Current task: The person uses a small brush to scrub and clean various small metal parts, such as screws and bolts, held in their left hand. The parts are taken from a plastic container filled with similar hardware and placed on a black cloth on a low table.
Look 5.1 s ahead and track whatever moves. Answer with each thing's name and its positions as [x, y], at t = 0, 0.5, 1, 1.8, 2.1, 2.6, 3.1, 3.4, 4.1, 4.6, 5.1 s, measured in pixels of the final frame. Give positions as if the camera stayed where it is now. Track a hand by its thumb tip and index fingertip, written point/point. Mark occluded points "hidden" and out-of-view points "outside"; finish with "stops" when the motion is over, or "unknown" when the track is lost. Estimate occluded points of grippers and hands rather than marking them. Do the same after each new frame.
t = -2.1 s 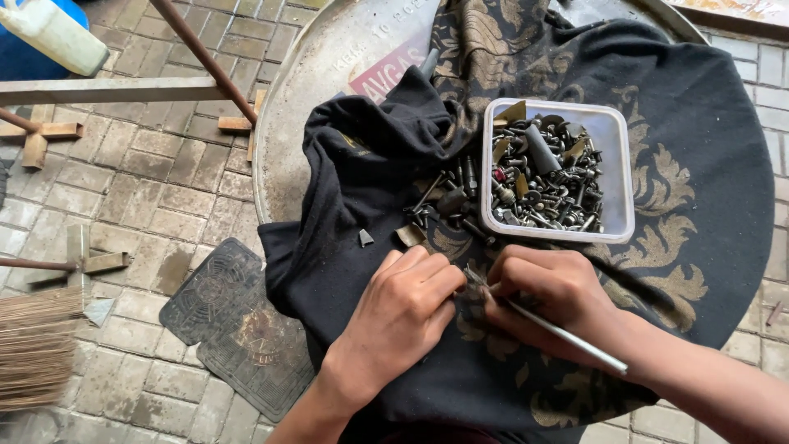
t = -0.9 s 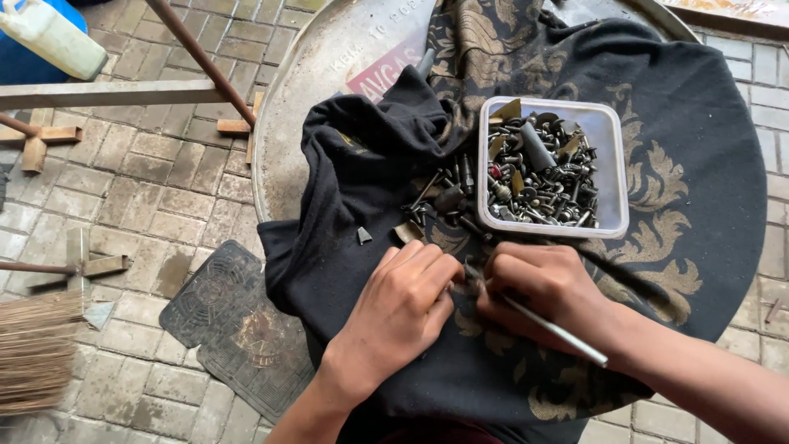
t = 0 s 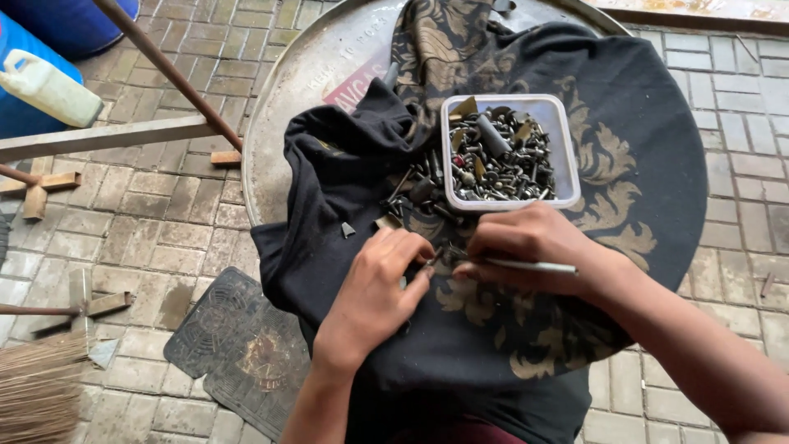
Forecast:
left hand: [427, 270]/[431, 261] [427, 265]/[433, 261] [424, 264]/[426, 272] [431, 255]/[416, 222] [427, 253]/[408, 236] [419, 249]/[419, 247] [425, 248]/[416, 246] [426, 255]/[417, 248] stops
right hand: [462, 267]/[476, 258] [470, 277]/[478, 272] [466, 288]/[481, 281] [474, 277]/[484, 269] [471, 266]/[484, 264] [463, 271]/[489, 268] [455, 263]/[475, 258] [451, 266]/[474, 261] [454, 267]/[475, 264] [451, 273]/[473, 266] [453, 258]/[477, 254]

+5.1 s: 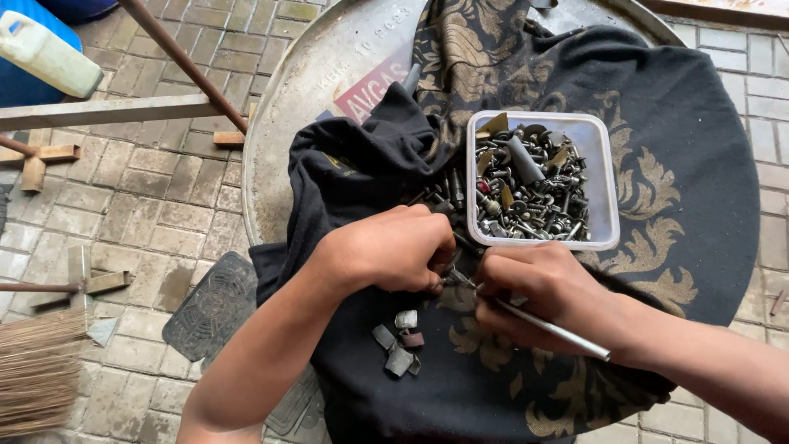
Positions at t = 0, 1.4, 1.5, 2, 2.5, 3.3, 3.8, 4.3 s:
small wire brush with metal handle: [531, 318] [609, 307] [609, 310] [597, 312] [598, 315] [597, 319] [604, 318] [650, 300]
threaded metal bolt: [445, 282] [506, 292] [506, 292] [503, 291] [499, 294] [497, 227] [489, 240] [505, 274]
left hand: [437, 288]/[429, 280] [484, 286]/[485, 278] [485, 286]/[483, 278] [488, 279]/[473, 281] [489, 283]/[497, 282] [478, 229]/[476, 231] [470, 239]/[459, 245] [487, 273]/[486, 277]
right hand: [470, 301]/[497, 300] [537, 296]/[523, 283] [545, 303]/[518, 288] [519, 299]/[511, 288] [519, 303]/[515, 291] [528, 281]/[542, 292] [541, 282]/[551, 289] [553, 271]/[577, 287]

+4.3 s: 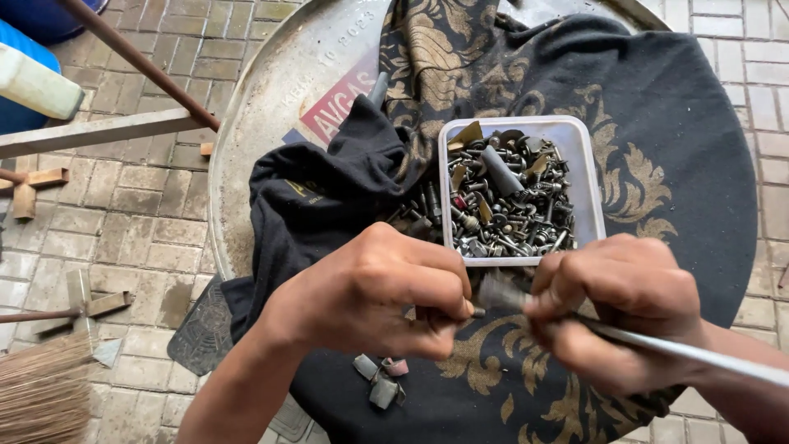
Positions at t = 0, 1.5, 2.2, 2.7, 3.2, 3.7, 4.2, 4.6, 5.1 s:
small wire brush with metal handle: [631, 338] [640, 347] [647, 328] [640, 341] [650, 313] [660, 373] [648, 372] [648, 378] [650, 359]
threaded metal bolt: [475, 312] [475, 333] [486, 350] [489, 355] [493, 326] [488, 325] [502, 304] [503, 310] [499, 304]
left hand: [457, 311]/[454, 319] [461, 338]/[461, 337] [471, 351]/[465, 354] [470, 352]/[464, 360] [476, 335]/[475, 319] [493, 338]/[458, 327] [498, 315]/[494, 304] [493, 319]/[493, 311] [491, 311]/[492, 304]
right hand: [527, 305]/[554, 322] [517, 356]/[519, 356] [544, 350]/[558, 352] [538, 361]/[544, 365] [542, 304]/[540, 297] [547, 351]/[564, 350] [541, 360]/[547, 331] [547, 352]/[561, 337] [542, 308]/[552, 301]

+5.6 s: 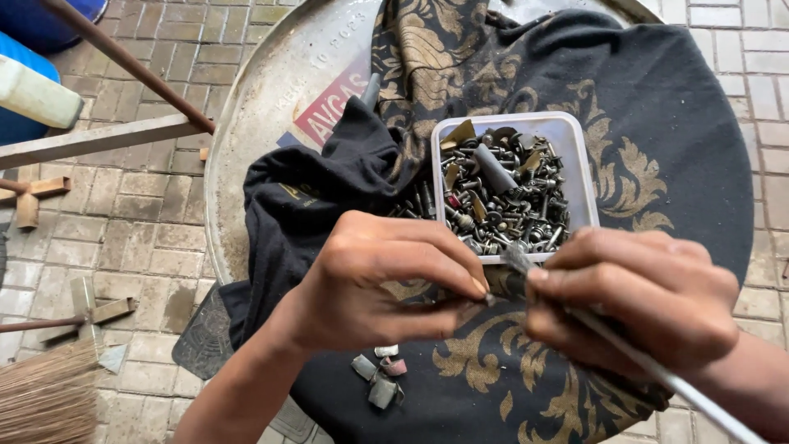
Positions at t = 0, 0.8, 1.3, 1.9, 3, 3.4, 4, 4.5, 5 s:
small wire brush with metal handle: [629, 350] [628, 409] [636, 393] [647, 344] [631, 360] [596, 355] [610, 364] [611, 327] [639, 338]
threaded metal bolt: [487, 298] [493, 309] [494, 311] [493, 304] [486, 260] [483, 261] hidden hidden hidden
left hand: [477, 306]/[481, 295] [480, 310]/[499, 301] [478, 308]/[495, 305] [478, 306]/[485, 298] [472, 267]/[477, 261] [466, 276]/[460, 275] [461, 273]/[452, 281] [462, 258]/[469, 255] [453, 249]/[462, 255]
right hand: [518, 307]/[538, 282] [544, 386]/[550, 370] [537, 377]/[546, 353] [530, 322]/[561, 313] [519, 334]/[539, 310] [499, 313]/[509, 289] [506, 338]/[527, 314] [507, 291]/[509, 276] [517, 288]/[525, 274]

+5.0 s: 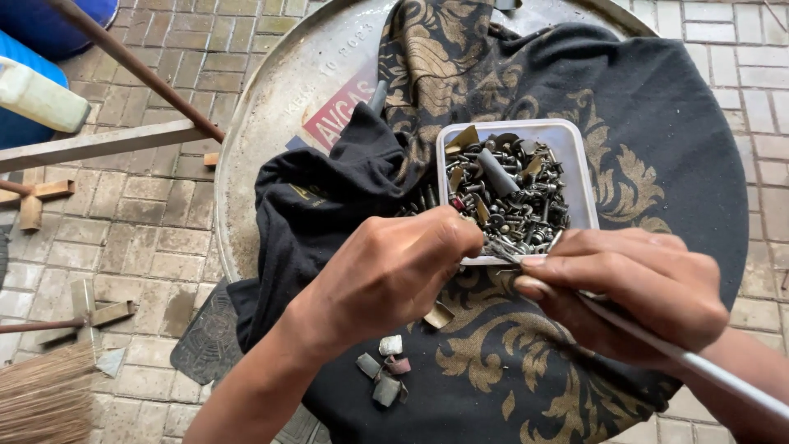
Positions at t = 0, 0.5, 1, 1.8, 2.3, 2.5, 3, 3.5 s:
small wire brush with metal handle: [635, 331] [635, 323] [546, 348] [490, 366] stops
threaded metal bolt: hidden hidden hidden [463, 267] [354, 293] hidden hidden hidden
black rag with yellow logo: [314, 201] [314, 201] [314, 201] [314, 201] [316, 224] [318, 257] [322, 263] [332, 257]
left hand: [456, 246]/[466, 251] [463, 254]/[466, 264] [412, 210]/[432, 195] [464, 274]/[460, 259] [295, 268]/[284, 267] [290, 320]/[297, 306] [311, 306]/[327, 305] [321, 316]/[327, 308]
right hand: [518, 282]/[526, 269] [516, 279]/[524, 263] [471, 310]/[474, 307] [468, 283]/[449, 300] [362, 310]/[391, 317] [337, 311]/[364, 315] [338, 315]/[362, 344] [357, 311]/[368, 309]

